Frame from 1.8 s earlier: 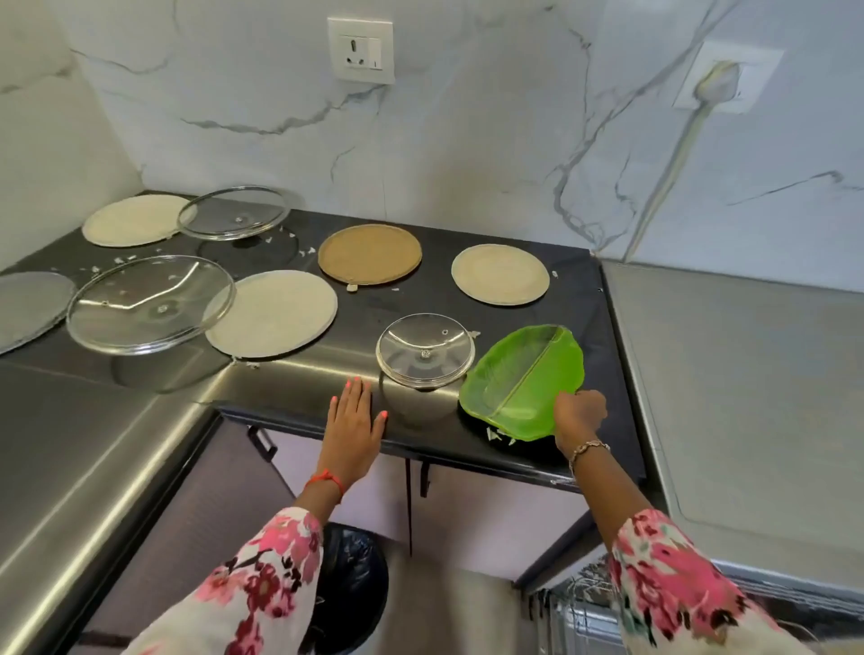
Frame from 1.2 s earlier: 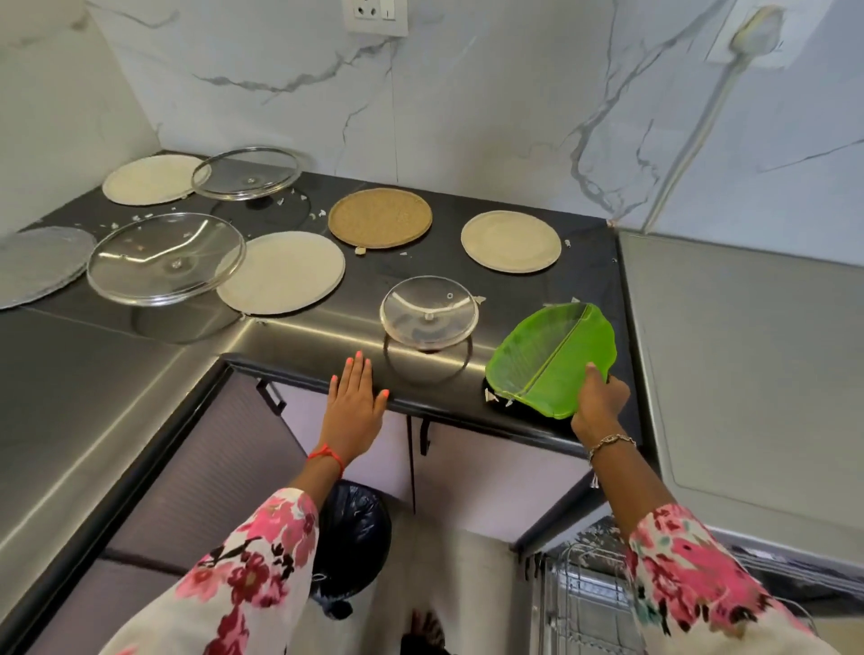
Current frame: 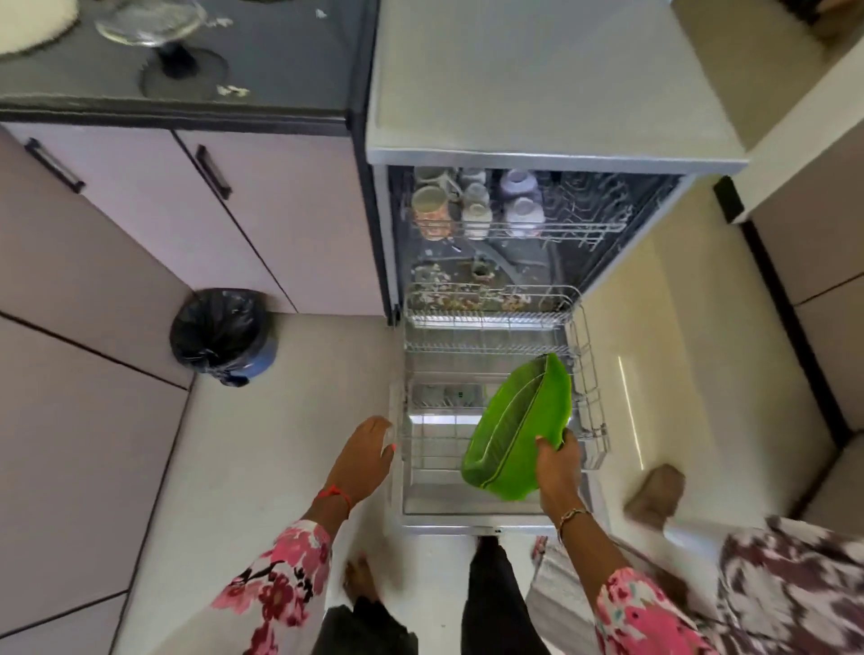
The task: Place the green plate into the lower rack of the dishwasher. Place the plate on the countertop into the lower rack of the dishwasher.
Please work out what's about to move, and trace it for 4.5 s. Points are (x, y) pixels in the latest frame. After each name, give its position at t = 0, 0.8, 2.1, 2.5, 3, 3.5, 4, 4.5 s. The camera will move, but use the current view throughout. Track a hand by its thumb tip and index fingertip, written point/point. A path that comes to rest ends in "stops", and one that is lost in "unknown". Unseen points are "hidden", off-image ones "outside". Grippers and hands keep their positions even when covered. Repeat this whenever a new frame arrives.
green leaf-shaped plate: (517, 425) (526, 339) (505, 326) stops
left hand: (389, 443)/(386, 419) (425, 350)/(418, 328) (424, 340)/(423, 320) (399, 340)/(404, 321) (195, 351)/(212, 333) outside outside outside
right hand: (540, 442)/(541, 431) (538, 325)/(535, 311) (505, 316)/(515, 295) (466, 313)/(471, 318) (287, 299)/(304, 312) (38, 153)/(52, 175) (14, 4)/(27, 27) (52, 22)/(64, 25)

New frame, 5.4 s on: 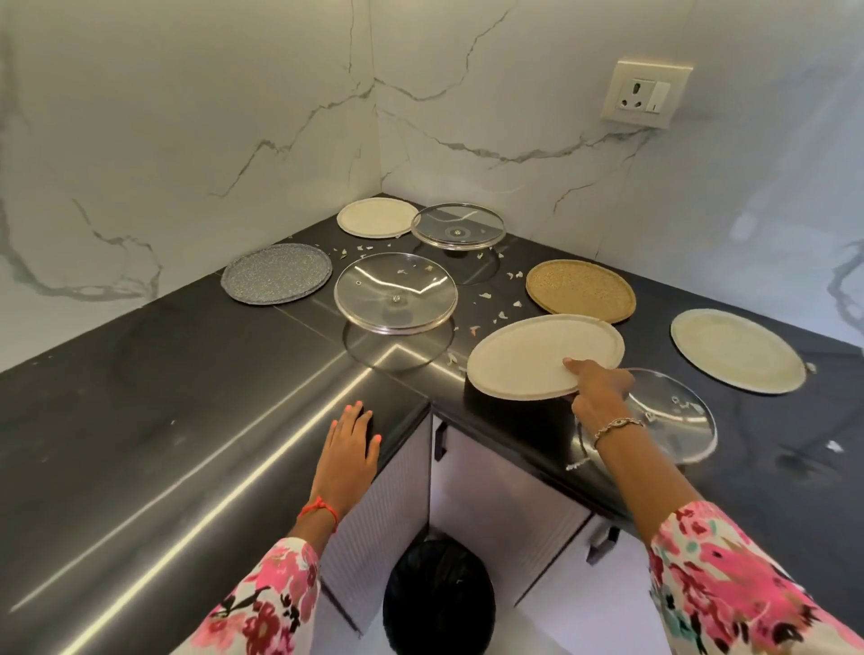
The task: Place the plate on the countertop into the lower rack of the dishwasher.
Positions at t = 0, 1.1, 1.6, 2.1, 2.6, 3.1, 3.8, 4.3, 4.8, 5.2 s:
large off-white plate: (544, 357) outside hidden outside outside outside stops
left hand: (375, 434)/(368, 408) outside outside outside outside outside outside outside outside (536, 503)/(533, 472)

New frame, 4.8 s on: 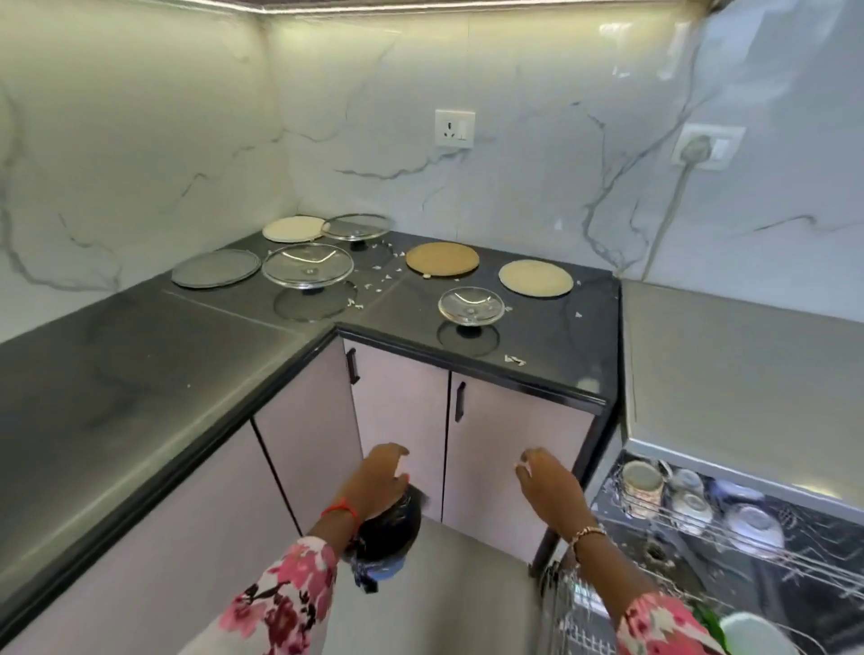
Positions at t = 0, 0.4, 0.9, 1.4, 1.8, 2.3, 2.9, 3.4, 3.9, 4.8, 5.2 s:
beige plate: (536, 278) (536, 278) (534, 275) (534, 278) (531, 278) (528, 273) (574, 353) outside outside outside outside
brown speckled plate: (441, 258) (441, 258) (441, 258) (441, 258) (443, 256) (428, 248) (350, 332) outside outside outside outside
left hand: (403, 471)/(404, 448) (399, 359)/(398, 346) (419, 296)/(416, 287) (420, 270)/(410, 270) (416, 262)/(410, 264) (408, 248)/(398, 249) (322, 342)/(317, 333) (368, 631)/(371, 621) outside outside outside
right hand: (518, 462)/(522, 465) (524, 328)/(527, 340) (546, 278)/(569, 281) (558, 279)/(575, 280) (548, 280)/(555, 284) (535, 272)/(545, 276) (586, 363)/(606, 362) outside outside outside outside

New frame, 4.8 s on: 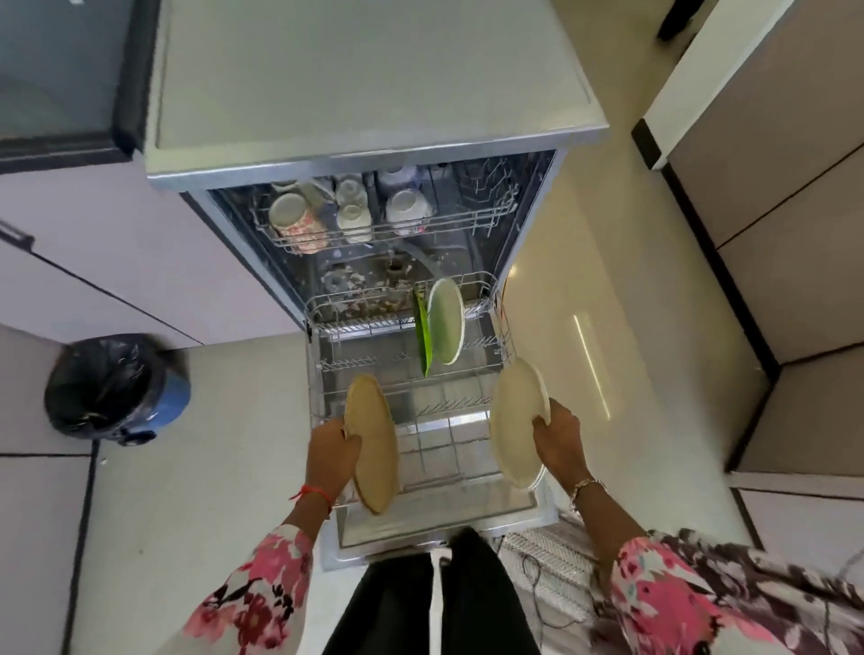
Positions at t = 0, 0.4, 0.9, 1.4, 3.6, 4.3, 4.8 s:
beige plate: (520, 424) (494, 321) (472, 308) stops
brown speckled plate: (371, 443) (387, 358) (392, 342) (403, 362) (498, 308) (476, 303) (476, 303)
left hand: (357, 432)/(361, 445) (367, 356)/(363, 353) (370, 342)/(369, 344) (378, 373)/(374, 379) (457, 478)/(460, 476) (324, 453)/(331, 441) outside
right hand: (540, 419)/(533, 409) (507, 318)/(504, 315) (481, 304)/(478, 302) (493, 328)/(496, 329) (500, 312)/(512, 293) (360, 412)/(384, 420) outside/(41, 496)

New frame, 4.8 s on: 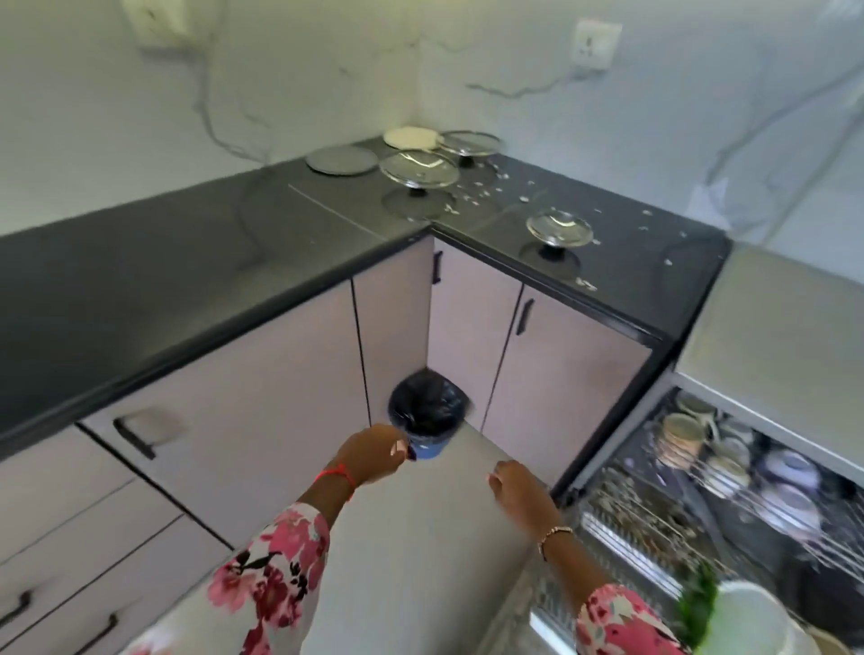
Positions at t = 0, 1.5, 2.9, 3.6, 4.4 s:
grey speckled plate: (342, 161) (344, 119) (347, 118) (337, 121) (386, 301)
cream white plate: (412, 138) (412, 138) (399, 117) (425, 139) (498, 323)
left hand: (399, 446)/(399, 451) (327, 160)/(315, 169) (316, 151)/(319, 157) (311, 154)/(313, 151) (347, 318)/(349, 317)
right hand: (491, 475)/(499, 482) (412, 131)/(416, 139) (407, 113)/(412, 115) (435, 141)/(447, 148) (517, 334)/(527, 333)

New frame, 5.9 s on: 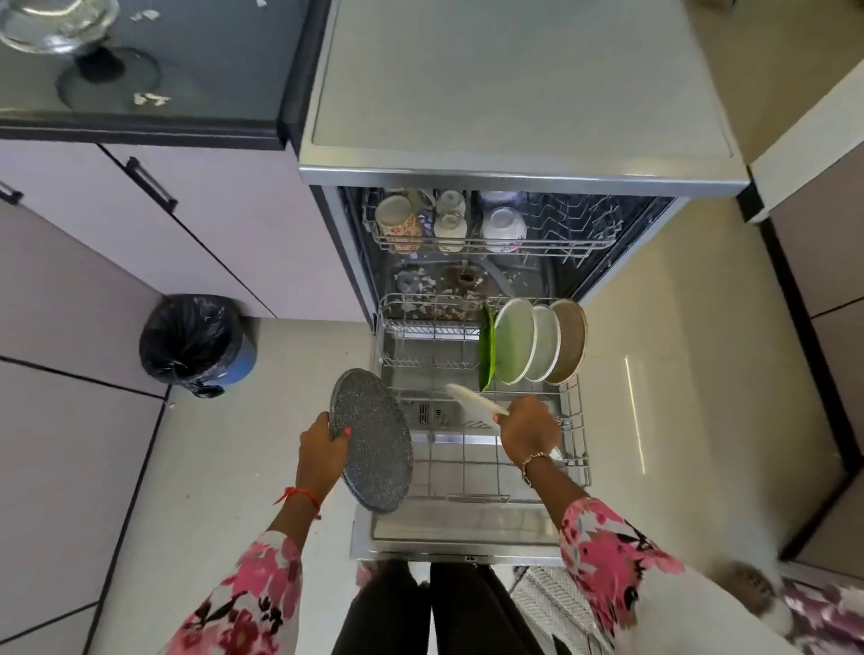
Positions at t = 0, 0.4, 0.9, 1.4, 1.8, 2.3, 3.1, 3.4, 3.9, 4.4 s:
grey speckled plate: (371, 440) (393, 387) (398, 353) (398, 356) (397, 354) (416, 333) (429, 323) (431, 329) (425, 339) (419, 337)
cream white plate: (478, 404) (483, 367) (462, 327) (454, 331) (426, 351) stops
left hand: (343, 430)/(340, 426) (373, 379)/(369, 379) (380, 351)/(379, 347) (382, 355)/(380, 351) (385, 357)/(383, 352) (386, 368)/(375, 362) (366, 416)/(369, 397) (367, 416)/(369, 397) (363, 421)/(364, 397) (341, 434)/(345, 421)
right hand: (498, 410)/(511, 410) (494, 358)/(502, 353) (470, 320)/(478, 316) (453, 325)/(464, 311) (390, 393)/(395, 360) (417, 338)/(420, 346) (435, 316)/(437, 321) (429, 320)/(438, 318) (421, 321)/(432, 313) (429, 373)/(439, 379)

